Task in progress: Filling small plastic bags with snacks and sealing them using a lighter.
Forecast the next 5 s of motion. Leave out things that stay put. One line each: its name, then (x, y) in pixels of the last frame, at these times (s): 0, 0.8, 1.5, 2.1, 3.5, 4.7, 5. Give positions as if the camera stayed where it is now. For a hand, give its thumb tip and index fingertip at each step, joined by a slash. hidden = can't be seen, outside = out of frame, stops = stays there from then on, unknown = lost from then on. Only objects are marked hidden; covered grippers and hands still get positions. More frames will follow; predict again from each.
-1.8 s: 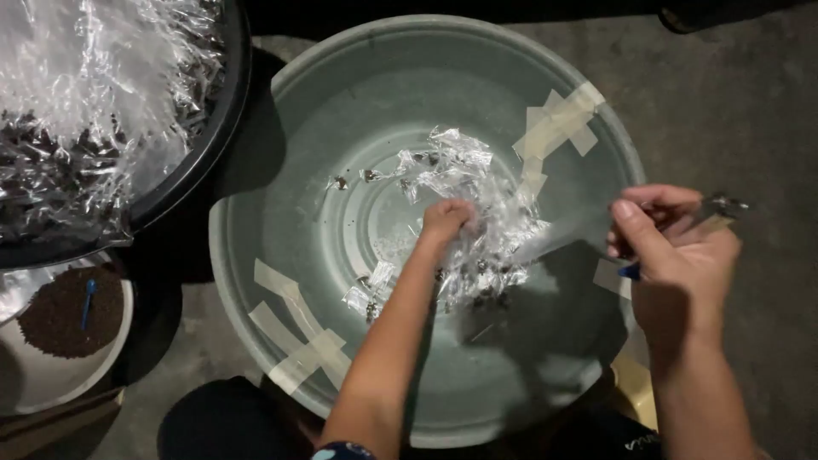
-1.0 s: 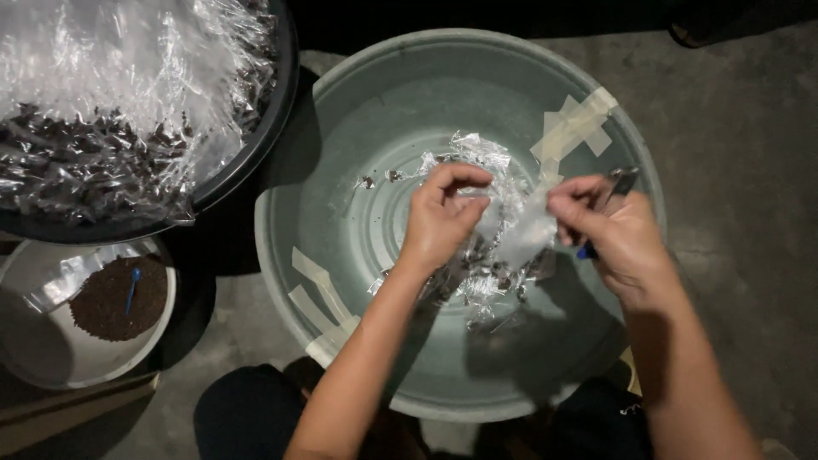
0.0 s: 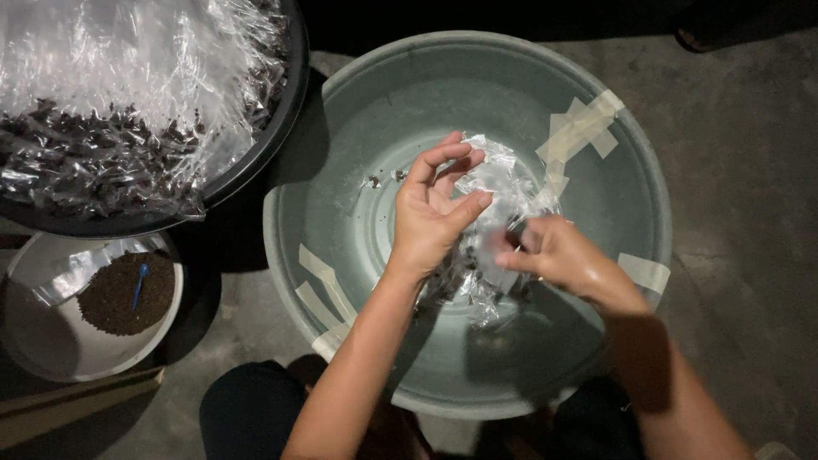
metal stapler with blue end: (519, 233) (583, 216) (657, 198) (595, 207) (666, 214) (570, 223) (565, 232)
bunch of clear filled packets: (493, 259) (513, 254) (548, 209) (520, 242) (542, 237) (508, 252) (502, 258)
left hand: (492, 199)/(465, 152) (507, 254)/(509, 175) (406, 276)/(404, 267) (457, 191)/(464, 180) (460, 257)/(463, 263) (495, 238)/(495, 165) (523, 308)/(513, 192)
right hand: (505, 267)/(527, 261) (528, 226)/(530, 212) (589, 188)/(602, 190) (539, 210)/(545, 210) (587, 203)/(598, 200) (510, 235)/(508, 200) (508, 255)/(513, 237)

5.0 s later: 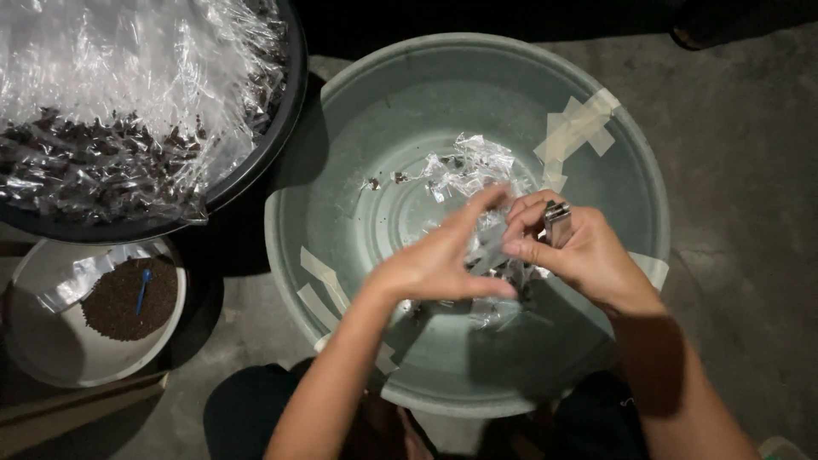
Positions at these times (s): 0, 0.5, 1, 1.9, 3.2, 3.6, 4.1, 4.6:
metal stapler with blue end: (556, 226) (556, 211) (564, 190) (586, 186) (540, 224) (555, 217) (611, 200) (596, 211)
bunch of clear filled packets: (495, 253) (506, 233) (511, 266) (146, 110) hidden hidden hidden hidden
left hand: (516, 302)/(505, 188) (499, 233)/(517, 235) (515, 279)/(511, 294) (170, 95)/(122, 69) (494, 220)/(496, 212) (473, 194)/(468, 183) (479, 225)/(459, 229) (525, 221)/(527, 218)
right hand: (501, 250)/(506, 233) (520, 199)/(525, 193) (547, 158)/(542, 195) (564, 164)/(552, 184) (511, 240)/(513, 224) (519, 236)/(521, 225) (570, 204)/(572, 204) (559, 214)/(545, 197)

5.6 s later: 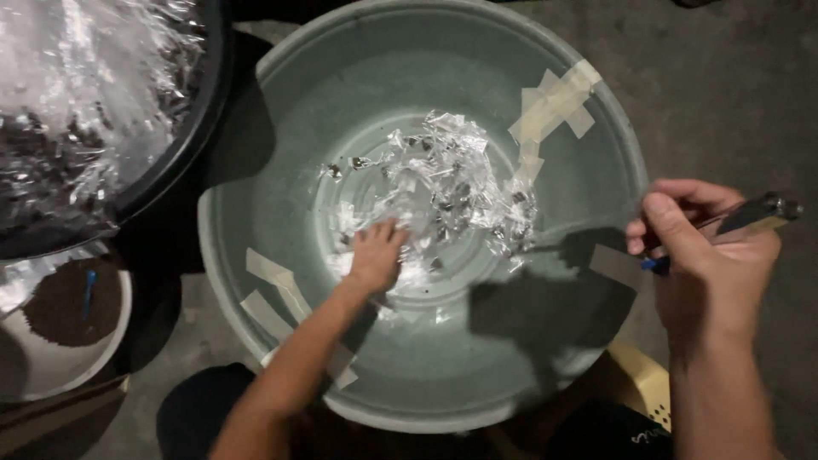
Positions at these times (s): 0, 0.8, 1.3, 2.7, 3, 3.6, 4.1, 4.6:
metal stapler with blue end: (731, 227) (662, 218) (560, 219) (616, 222) (575, 221) (559, 226) (581, 210) (601, 226)
bunch of clear filled packets: hidden hidden (456, 227) (508, 238) (494, 241) (461, 288) (501, 260) (476, 234)
left hand: (394, 260)/(407, 231) (408, 215)/(400, 216) (460, 208)/(429, 151) (370, 206)/(363, 206) (417, 182)/(416, 173) (462, 258)/(486, 221) (492, 288)/(504, 296) (329, 229)/(317, 218)
right hand: (652, 195)/(657, 189) (594, 199)/(595, 196) (508, 225)/(509, 219) (553, 218)/(552, 217) (517, 222)/(515, 223) (503, 234)/(501, 195) (515, 215)/(519, 203) (529, 218)/(532, 218)

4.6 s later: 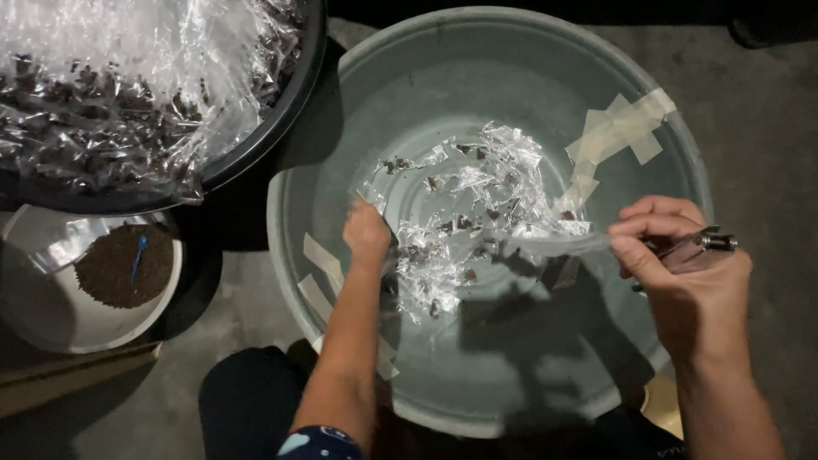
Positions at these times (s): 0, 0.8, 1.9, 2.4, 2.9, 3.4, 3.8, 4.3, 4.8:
metal stapler with blue end: (690, 252) (619, 240) (616, 256) (695, 269) (646, 244) (636, 246) (640, 250) (682, 233) (617, 219)
bunch of clear filled packets: (552, 245) (541, 273) (533, 271) (551, 225) (543, 272) (544, 269) (544, 291) (533, 291) (540, 277)
left hand: (372, 225)/(361, 213) (496, 193)/(487, 155) (552, 270)/(558, 246) (396, 218)/(401, 211) (454, 186)/(438, 169) (541, 255)/(546, 220) (510, 305)/(522, 214) (558, 254)/(564, 294) (555, 271)/(548, 302)
right hand: (612, 236)/(615, 237) (556, 238)/(561, 223) (548, 249)/(558, 235) (606, 244)/(612, 245) (578, 240)/(584, 234) (568, 235)/(572, 224) (571, 269)/(579, 251) (616, 205)/(621, 193) (608, 176)/(577, 219)

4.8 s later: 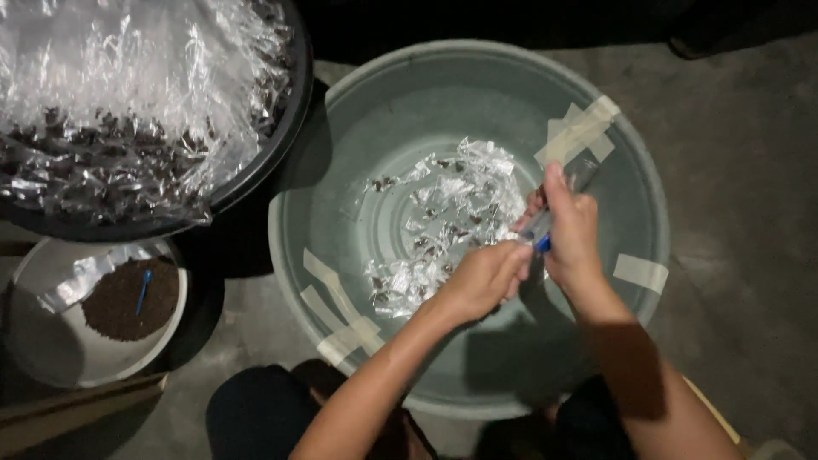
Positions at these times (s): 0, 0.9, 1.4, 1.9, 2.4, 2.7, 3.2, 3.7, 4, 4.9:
metal stapler with blue end: (569, 198) (615, 199) (581, 202) (603, 206) (568, 208) (538, 219) (613, 212) (605, 206) (599, 208) (559, 225)
bunch of clear filled packets: (511, 256) (113, 106) hidden hidden hidden hidden hidden hidden hidden hidden
bunch of clear filled packets: hidden hidden hidden hidden (438, 233) (488, 245) (541, 254) (519, 226) (526, 231) (503, 265)
left hand: (523, 249)/(522, 278) (147, 95)/(91, 71) (347, 218)/(356, 219) (365, 251)/(363, 242) (421, 226)/(436, 226) (479, 234)/(491, 197) (459, 330)/(450, 338) (398, 265)/(401, 264) (426, 201)/(429, 207) (502, 243)/(515, 272)
right hand: (555, 162)/(537, 202) (601, 164)/(587, 192) (557, 177)/(546, 196) (570, 185)/(560, 202) (529, 212)/(525, 196) (490, 231)/(487, 227) (574, 194)/(578, 197) (551, 206)/(552, 203) (548, 204)/(547, 206) (509, 230)/(509, 223)

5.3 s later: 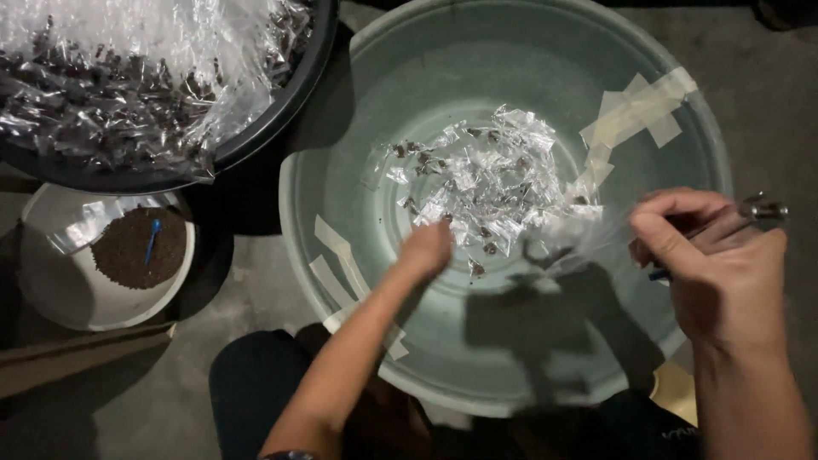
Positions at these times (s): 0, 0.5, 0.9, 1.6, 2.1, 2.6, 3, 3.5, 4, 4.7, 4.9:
metal stapler with blue end: (722, 231) (687, 226) (641, 216) (695, 218) (701, 210) (647, 219) (599, 219) (606, 215) (649, 218) (773, 228) (743, 223)
bunch of clear filled packets: (585, 239) (567, 227) (560, 239) (572, 251) (577, 218) (556, 249) (538, 249) (543, 243) (544, 258) (604, 229) (594, 174)
left hand: (444, 226)/(445, 228) (396, 189)/(397, 179) (468, 159)/(460, 144) (534, 287)/(536, 290) (416, 197)/(413, 202) (487, 173)/(478, 143) (538, 208)/(541, 153) (508, 185)/(481, 135) (552, 208)/(546, 218) (431, 232)/(444, 228) (424, 214)/(434, 213)
right hand: (636, 220)/(646, 216) (622, 225)/(624, 236) (586, 217)/(587, 212) (624, 205)/(627, 205) (625, 203)/(630, 208) (582, 217)/(583, 218) (551, 237)/(553, 208) (544, 222)/(552, 213) (581, 225)/(574, 178) (682, 204)/(695, 199) (658, 208)/(672, 204)

